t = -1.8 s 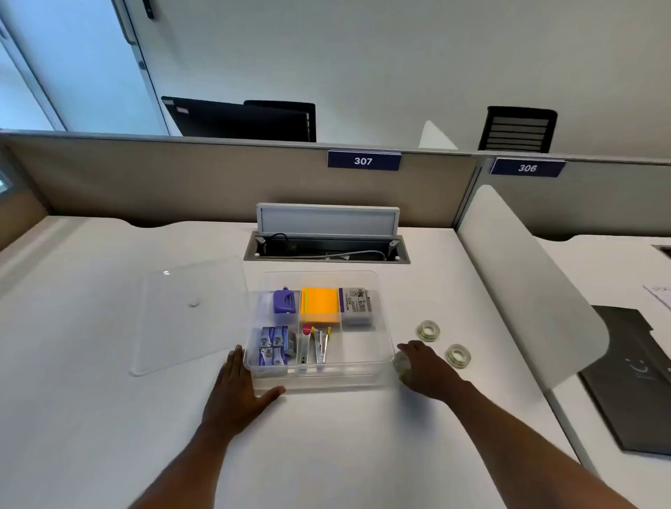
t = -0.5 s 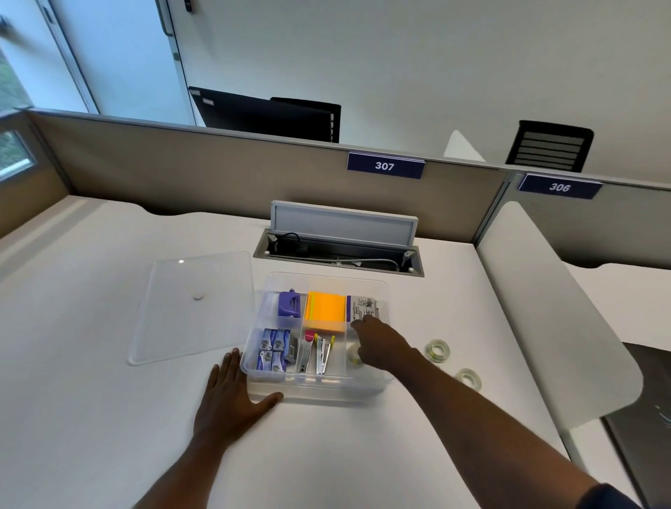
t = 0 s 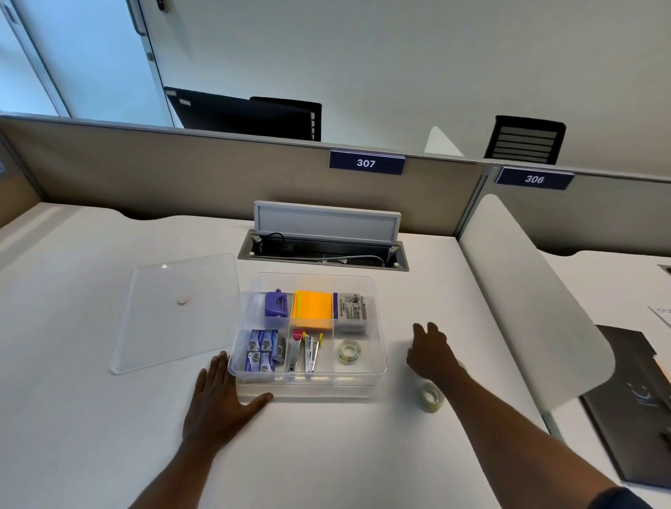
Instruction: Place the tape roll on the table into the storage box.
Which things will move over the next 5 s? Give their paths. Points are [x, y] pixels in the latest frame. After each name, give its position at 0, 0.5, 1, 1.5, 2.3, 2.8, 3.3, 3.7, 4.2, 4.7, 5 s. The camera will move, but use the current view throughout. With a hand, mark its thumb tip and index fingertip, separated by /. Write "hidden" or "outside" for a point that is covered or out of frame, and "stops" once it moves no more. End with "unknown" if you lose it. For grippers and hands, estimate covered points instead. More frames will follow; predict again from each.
clear tape roll: [414, 335] [401, 326] [389, 317] [349, 344] [346, 367] [346, 367] [346, 367] [346, 367] [346, 367] [346, 367] hidden
clear tape roll: [461, 367] [461, 367] [461, 367] [461, 367] [417, 336] [362, 332] [356, 342] [356, 342] [356, 342] [356, 342] hidden
clear tape roll: [429, 396] [429, 396] [429, 396] [429, 396] [429, 396] [429, 396] [429, 396] [423, 395] [362, 331] [363, 362] hidden
right hand: [416, 350]/[420, 335] [412, 371]/[416, 364] [392, 327]/[392, 309] [355, 349]/[345, 337] [416, 343]/[415, 329] [362, 339]/[356, 324] [415, 356]/[426, 352] [418, 381]/[416, 378] [365, 341]/[364, 328] [361, 322]/[363, 317] [352, 347]/[341, 338]

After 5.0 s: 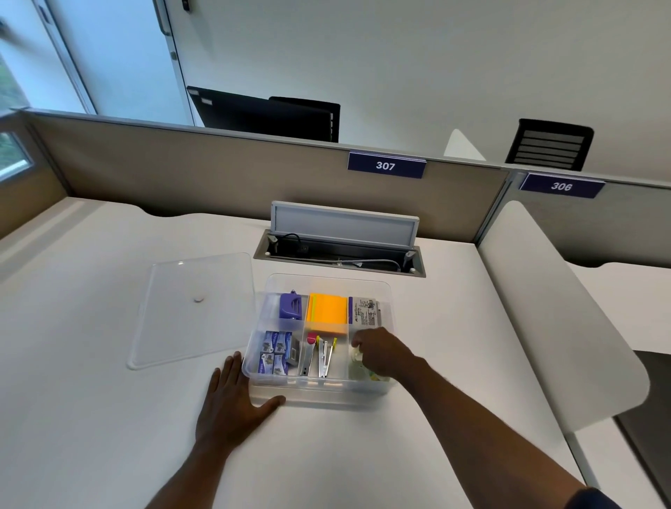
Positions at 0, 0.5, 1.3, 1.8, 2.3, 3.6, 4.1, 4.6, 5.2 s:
right hand: [367, 354]/[356, 344] [364, 363]/[354, 346] [368, 346]/[363, 331] [368, 343]/[360, 325] [362, 349]/[365, 338] [368, 369]/[371, 352] [353, 362]/[368, 347] [364, 362]/[370, 351] [366, 359]/[371, 352]

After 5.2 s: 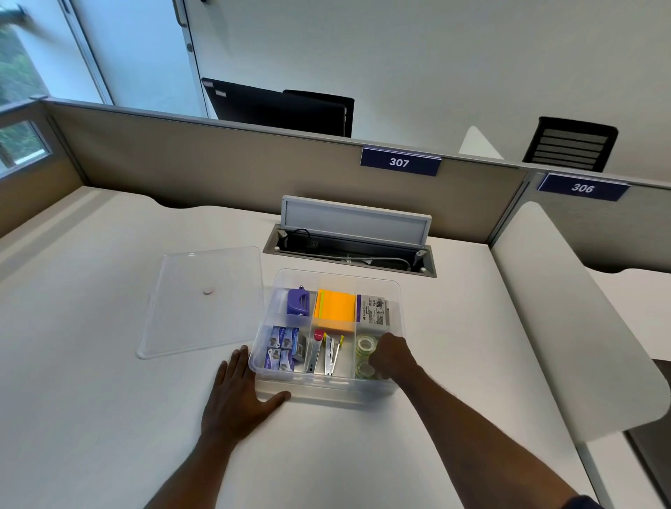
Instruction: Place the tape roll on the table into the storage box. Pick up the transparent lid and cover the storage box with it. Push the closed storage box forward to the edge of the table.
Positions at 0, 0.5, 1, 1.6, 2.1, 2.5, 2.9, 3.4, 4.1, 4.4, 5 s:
transparent plastic lid: [206, 300] [206, 300] [206, 300] [206, 296] [190, 306] [204, 243] [263, 178] [330, 262] [334, 305] [336, 320] [335, 326]
left hand: [287, 391]/[253, 350] [251, 377]/[243, 351] [188, 345]/[166, 329] [161, 332]/[145, 320] [139, 324]/[127, 329] [148, 273]/[154, 279] [191, 210]/[196, 212] [274, 273]/[274, 263] [268, 309]/[264, 308] [269, 322]/[263, 327] [265, 327]/[264, 327]
right hand: [373, 359]/[378, 351] [359, 314]/[358, 317] [254, 311]/[259, 311] [215, 336]/[226, 334] [227, 315]/[226, 320] [261, 265]/[256, 262] [332, 221]/[320, 241] [365, 255]/[360, 257] [380, 310]/[403, 297] [380, 322]/[405, 315] [383, 332]/[408, 320]

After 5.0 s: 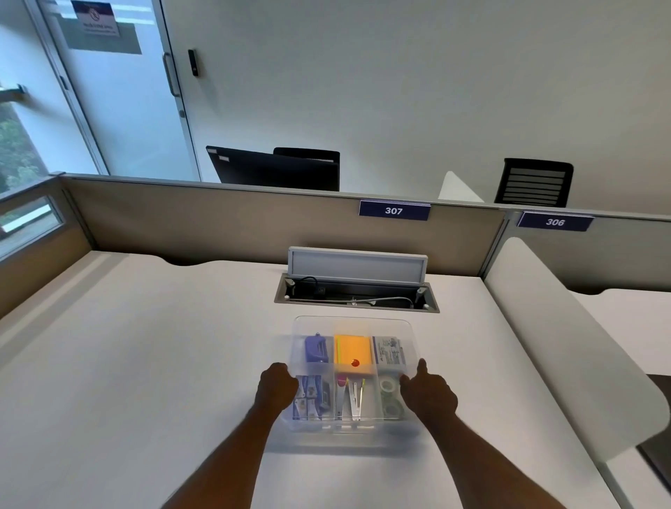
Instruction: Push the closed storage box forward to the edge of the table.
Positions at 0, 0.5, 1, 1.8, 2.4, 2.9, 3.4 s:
left hand: [291, 376]/[289, 377] [292, 385]/[283, 366] [295, 388]/[284, 365] [289, 378]/[291, 376] [297, 324]/[292, 327] [299, 315]/[297, 332] [308, 312]/[295, 311]
right hand: [404, 371]/[424, 357] [411, 374]/[425, 357] [411, 378]/[421, 365] [419, 375]/[426, 363] [413, 333]/[416, 335] [414, 327]/[411, 323] [406, 325]/[414, 319]

